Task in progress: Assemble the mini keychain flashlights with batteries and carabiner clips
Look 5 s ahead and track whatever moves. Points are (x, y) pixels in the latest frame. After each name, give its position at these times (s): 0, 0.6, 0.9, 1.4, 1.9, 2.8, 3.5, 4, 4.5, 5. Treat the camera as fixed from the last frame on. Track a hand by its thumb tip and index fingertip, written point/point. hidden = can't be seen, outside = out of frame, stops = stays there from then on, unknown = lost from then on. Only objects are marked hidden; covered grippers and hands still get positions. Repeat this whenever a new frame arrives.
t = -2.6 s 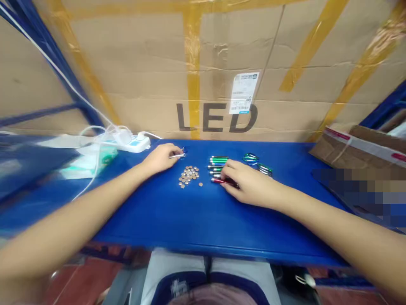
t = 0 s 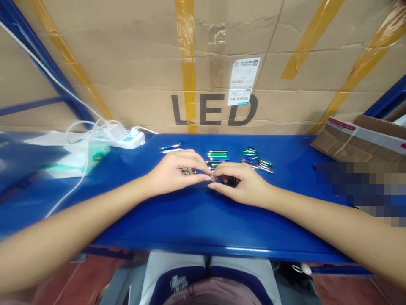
red mini flashlight body: (214, 180) (214, 180) (213, 181) (213, 188) (213, 188) (212, 179) (213, 179) stops
button cell battery: hidden hidden hidden hidden (195, 171) (209, 170) (213, 178) (213, 177) hidden hidden
left hand: (209, 179)/(214, 176) (209, 180)/(214, 179) (194, 171)/(198, 167) (194, 175)/(196, 169) (195, 172)/(197, 171) (207, 173)/(211, 164) (212, 183)/(218, 176) (212, 184)/(220, 175) (201, 173)/(200, 171) (209, 182)/(214, 181)
right hand: (210, 186)/(212, 184) (210, 186)/(211, 184) (212, 188)/(210, 185) (213, 193)/(211, 192) (213, 194)/(210, 192) (211, 186)/(211, 183) (210, 185)/(217, 188) (211, 185)/(215, 188) (211, 187)/(209, 185) (211, 189)/(212, 187)

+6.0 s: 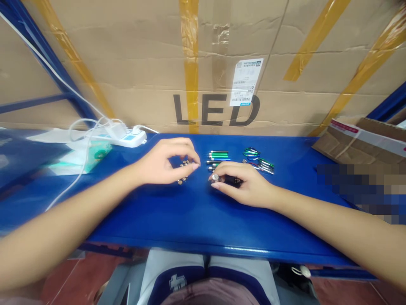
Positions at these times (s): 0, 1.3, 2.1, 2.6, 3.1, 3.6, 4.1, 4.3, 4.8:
button cell battery: hidden hidden hidden (192, 170) (214, 175) (213, 172) (214, 177) hidden hidden
left hand: (196, 168)/(199, 167) (216, 179)/(211, 179) (191, 166)/(192, 164) (194, 172)/(194, 170) (215, 179)/(214, 174) (212, 172)/(215, 172) (213, 176)/(215, 177) (213, 176)/(215, 177) (215, 183)/(216, 165)

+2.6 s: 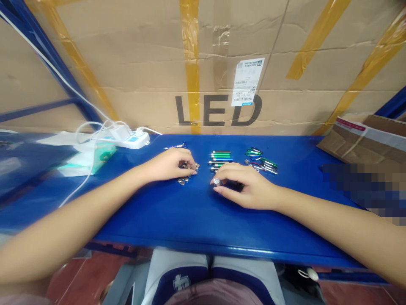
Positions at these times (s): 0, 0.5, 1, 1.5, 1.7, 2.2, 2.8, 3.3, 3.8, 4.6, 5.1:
red mini flashlight body: (216, 182) (217, 180) (215, 179) (216, 180) (216, 180) (219, 176) (213, 183) (211, 170) (203, 167) (204, 175) (199, 171)
flashlight end cap with carabiner clip: hidden hidden hidden hidden hidden hidden (242, 180) (232, 172) (222, 175) (216, 185) (217, 180)
button cell battery: (195, 170) (216, 176) (215, 172) (216, 177) hidden hidden hidden hidden hidden hidden hidden
left hand: (196, 173)/(196, 171) (217, 180)/(216, 175) (214, 172)/(217, 173) (215, 176)/(217, 177) (215, 176)/(217, 177) (217, 183)/(218, 165) (215, 191)/(221, 186) (215, 175)/(215, 174) (218, 176)/(213, 178) (217, 186)/(211, 187) (217, 181)/(216, 180)
right hand: (216, 189)/(214, 187) (214, 187)/(218, 188) (214, 186)/(215, 187) (214, 186)/(217, 187) (215, 186)/(214, 187) (216, 181)/(210, 178) (246, 182)/(240, 184) (234, 177)/(228, 175) (222, 180)/(221, 182) (217, 190)/(217, 190) (222, 183)/(215, 177)

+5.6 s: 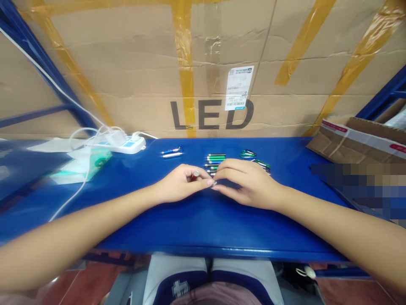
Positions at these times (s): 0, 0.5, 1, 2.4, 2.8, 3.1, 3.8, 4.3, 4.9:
red mini flashlight body: (195, 175) (204, 180) (210, 179) (207, 183) (206, 184) (202, 183) (202, 182) (202, 185) (197, 170)
flashlight end cap with carabiner clip: (214, 183) (215, 179) (215, 179) (215, 185) (216, 184) (215, 181) (215, 180) (215, 186) (208, 170)
left hand: (215, 184)/(212, 187) (215, 185)/(213, 190) (215, 183)/(211, 191) (217, 187)/(211, 196) (214, 187)/(214, 193) (215, 185)/(211, 192) (215, 185)/(215, 190) (215, 190)/(213, 196) (204, 174)/(207, 172)
right hand: (215, 187)/(215, 182) (217, 180)/(224, 187) (216, 181)/(220, 186) (214, 185)/(225, 195) (211, 174)/(229, 196) (210, 174)/(226, 193) (212, 173)/(225, 191) (218, 189)/(224, 195) (215, 180)/(215, 186)

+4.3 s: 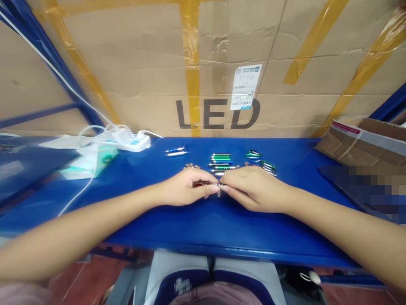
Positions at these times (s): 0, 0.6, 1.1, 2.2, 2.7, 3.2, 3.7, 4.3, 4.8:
red mini flashlight body: (207, 184) (202, 169) (179, 155) hidden hidden hidden hidden (176, 158) (176, 158)
silver mini flashlight body: hidden hidden (221, 174) (224, 171) (218, 185) (216, 180) stops
flashlight end cap with carabiner clip: (220, 186) (213, 169) (185, 155) hidden hidden hidden hidden hidden hidden
button cell battery: hidden hidden hidden hidden (188, 170) (211, 168) (213, 169) (218, 179) (217, 178)
left hand: (220, 189)/(217, 196) (209, 173)/(212, 171) (184, 157)/(186, 155) (187, 172)/(192, 170) (188, 172)/(189, 172) (212, 171)/(211, 169) (212, 170)/(209, 163) (217, 183)/(219, 175) (217, 183)/(219, 175)
right hand: (223, 189)/(228, 194) (220, 180)/(220, 186) (230, 174)/(227, 172) (220, 172)/(219, 171) (214, 189)/(211, 191) (212, 186)/(213, 191) (212, 188)/(213, 192) (214, 188)/(215, 190) (214, 188)/(213, 189)

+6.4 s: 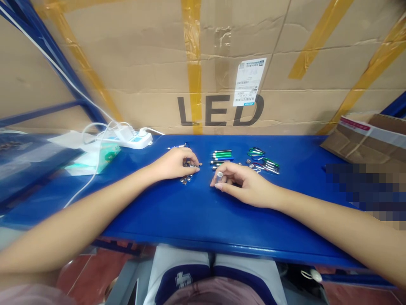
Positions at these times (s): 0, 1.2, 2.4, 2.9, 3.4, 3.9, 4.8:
button cell battery: hidden (200, 164) (217, 171) (214, 172) (214, 178) hidden hidden
left hand: (200, 169)/(199, 166) (201, 164)/(200, 167) (219, 173)/(216, 174) (215, 173)/(214, 171) (210, 170)/(215, 173) (202, 165)/(202, 162) (198, 164)/(196, 164)

